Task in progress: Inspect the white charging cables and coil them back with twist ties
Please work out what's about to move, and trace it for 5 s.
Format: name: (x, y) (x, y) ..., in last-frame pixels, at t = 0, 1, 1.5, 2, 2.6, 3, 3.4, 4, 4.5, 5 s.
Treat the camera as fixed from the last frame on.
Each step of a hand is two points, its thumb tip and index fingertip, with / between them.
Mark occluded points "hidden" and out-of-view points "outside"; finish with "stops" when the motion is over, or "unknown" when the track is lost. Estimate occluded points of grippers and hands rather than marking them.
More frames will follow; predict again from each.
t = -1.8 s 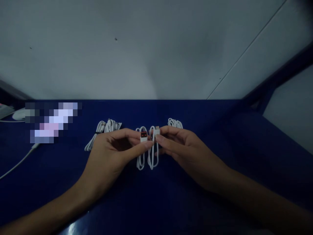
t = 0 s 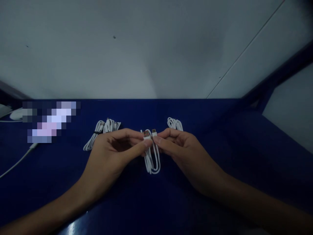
right hand: (151, 137)/(150, 143) (151, 139)/(153, 148) (151, 141)/(154, 149) (152, 140)/(150, 148) (151, 143)/(152, 149) (151, 143)/(152, 148) (151, 143)/(152, 149) (152, 143)/(153, 150) stops

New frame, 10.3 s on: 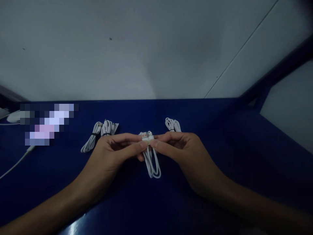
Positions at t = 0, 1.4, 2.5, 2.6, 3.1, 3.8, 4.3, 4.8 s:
left hand: (147, 145)/(146, 150) (147, 146)/(146, 151) (144, 138)/(146, 153) (144, 138)/(147, 151) stops

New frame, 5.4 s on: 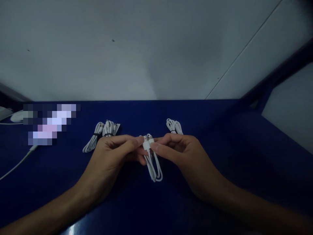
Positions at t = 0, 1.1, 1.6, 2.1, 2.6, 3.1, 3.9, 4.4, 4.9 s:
white USB charging cable: (152, 158) (151, 149) (150, 143) (152, 145) (150, 146) (149, 142) (149, 147) (155, 154) (158, 152)
left hand: (146, 136)/(147, 156) (143, 133)/(150, 129) (143, 133)/(144, 120) (139, 130)/(140, 115) (141, 131)/(148, 124) (137, 127)/(152, 123) (145, 133)/(148, 125) (154, 146)/(146, 128) (152, 150)/(151, 133)
right hand: (148, 143)/(150, 153) (155, 136)/(157, 140) (164, 123)/(160, 130) (165, 123)/(158, 130) (153, 135)/(145, 132) (163, 124)/(149, 122) (166, 128)/(155, 145) (156, 134)/(139, 141) (163, 127)/(151, 132)

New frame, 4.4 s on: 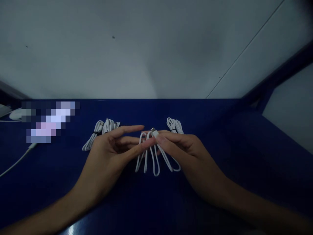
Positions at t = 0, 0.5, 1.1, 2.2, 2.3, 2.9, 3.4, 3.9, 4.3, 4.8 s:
white USB charging cable: (155, 153) (158, 151) (158, 155) (153, 160) (153, 160) (154, 160) (154, 160) (150, 161) (158, 155) (158, 161)
left hand: (154, 145)/(146, 127) (152, 149)/(150, 132) (150, 146)/(147, 128) (147, 143)/(148, 131) (148, 144)/(148, 132) (148, 144)/(148, 134) (147, 146)/(147, 134) (150, 148)/(148, 138) (145, 143)/(147, 131) (146, 144)/(150, 132)
right hand: (155, 133)/(139, 140) (163, 126)/(150, 131) (160, 131)/(161, 157) (154, 141)/(156, 174) (154, 141)/(155, 173) (153, 144)/(154, 171) (153, 143)/(154, 172) (156, 136)/(151, 166) (154, 134)/(152, 153) (151, 144)/(154, 161)

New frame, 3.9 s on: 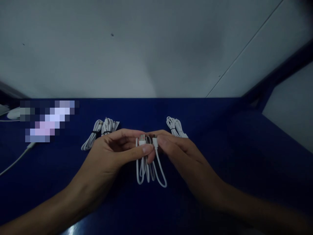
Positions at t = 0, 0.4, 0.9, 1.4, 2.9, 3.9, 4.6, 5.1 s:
white USB charging cable: (149, 161) (157, 154) (158, 160) (156, 161) (150, 143) (149, 139) (153, 139) (153, 137)
left hand: (149, 147)/(147, 137) (145, 142)/(146, 130) (145, 143)/(149, 132) (148, 144)/(153, 133) (142, 134)/(149, 126) (131, 123)/(142, 118) (132, 121)/(139, 112) (135, 125)/(140, 114)
right hand: (155, 135)/(150, 166) (154, 133)/(151, 153) (151, 143)/(153, 161) (151, 142)/(149, 160) (160, 127)/(155, 128) (159, 125)/(150, 126) (169, 124)/(160, 133) (170, 127)/(160, 128)

